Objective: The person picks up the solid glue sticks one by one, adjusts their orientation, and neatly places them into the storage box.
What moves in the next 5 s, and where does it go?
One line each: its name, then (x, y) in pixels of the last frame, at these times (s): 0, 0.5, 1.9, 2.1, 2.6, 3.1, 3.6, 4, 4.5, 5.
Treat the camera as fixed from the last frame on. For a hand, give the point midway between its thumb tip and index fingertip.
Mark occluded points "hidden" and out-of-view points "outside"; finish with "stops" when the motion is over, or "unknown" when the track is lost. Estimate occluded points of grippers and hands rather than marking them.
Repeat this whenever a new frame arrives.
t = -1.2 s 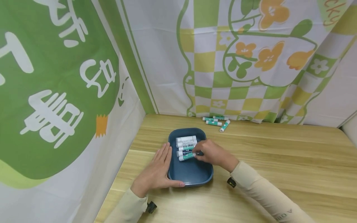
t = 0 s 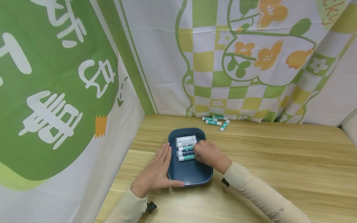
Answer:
green and white glue stick: (225, 126) (225, 126) (225, 125) (224, 125) (227, 124) (231, 122) (231, 120) (225, 121) (212, 130) (194, 145)
right hand: (191, 153) (197, 139) (217, 130) (218, 130) (225, 130) (231, 122) (231, 120) (226, 122) (213, 131) (197, 144)

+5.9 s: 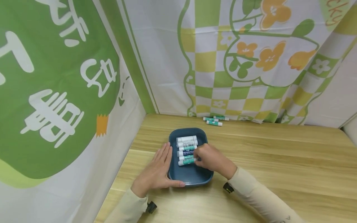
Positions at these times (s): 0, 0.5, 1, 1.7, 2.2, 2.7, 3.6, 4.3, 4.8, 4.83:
green and white glue stick: (214, 123) (214, 123) (214, 123) (214, 123) (214, 123) (214, 123) (213, 123) (204, 132) (195, 140) (194, 140)
right hand: (190, 160) (192, 159) (192, 158) (204, 133) (214, 123) (214, 124) (213, 123) (205, 132) (196, 141) (196, 141)

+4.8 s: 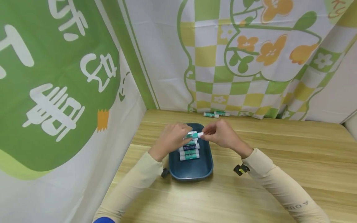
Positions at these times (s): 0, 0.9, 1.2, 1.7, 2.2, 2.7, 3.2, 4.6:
green and white glue stick: (194, 135) (184, 122) (182, 125) (182, 127) (188, 140) (188, 160) (189, 161) (191, 161)
left hand: (187, 135) (181, 124) (179, 125) (179, 127) (169, 146) (171, 158) unknown
right hand: (196, 136) (192, 132) (186, 133) (186, 133) (191, 143) (191, 158) (192, 160) (199, 135)

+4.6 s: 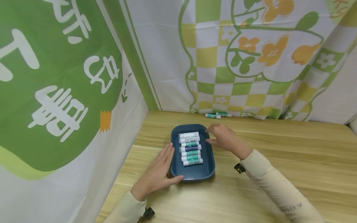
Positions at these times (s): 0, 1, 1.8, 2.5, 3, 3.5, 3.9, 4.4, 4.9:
green and white glue stick: (213, 116) (213, 116) (213, 115) (214, 117) (208, 121) (201, 133) (199, 135) (196, 125) (189, 123)
right hand: (201, 136) (213, 119) (214, 120) (214, 118) (210, 123) (202, 133) (199, 135) (198, 130) (191, 132)

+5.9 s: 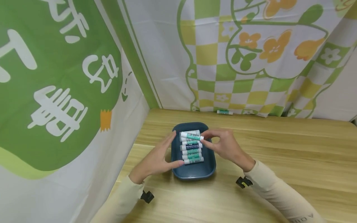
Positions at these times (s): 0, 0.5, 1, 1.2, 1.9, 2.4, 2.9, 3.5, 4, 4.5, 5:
green and white glue stick: (192, 137) (191, 160) (193, 164) stops
left hand: (175, 145) (174, 157) stops
right hand: (195, 140) (193, 158) (195, 162) (197, 163) (198, 162) (198, 147) (217, 122) (222, 114) stops

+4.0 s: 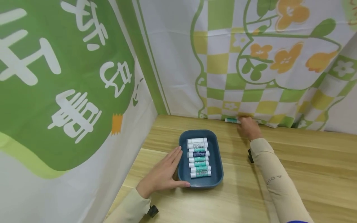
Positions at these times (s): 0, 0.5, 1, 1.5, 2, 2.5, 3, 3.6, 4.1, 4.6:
green and white glue stick: (233, 121) (232, 120) (231, 122) (228, 121) (225, 123) (220, 131) (212, 141) (209, 144) (205, 133) (201, 131)
right hand: (231, 122) (232, 123) (231, 123) (230, 126) (226, 127) (221, 135) (211, 144) (208, 144) (207, 137) (203, 139)

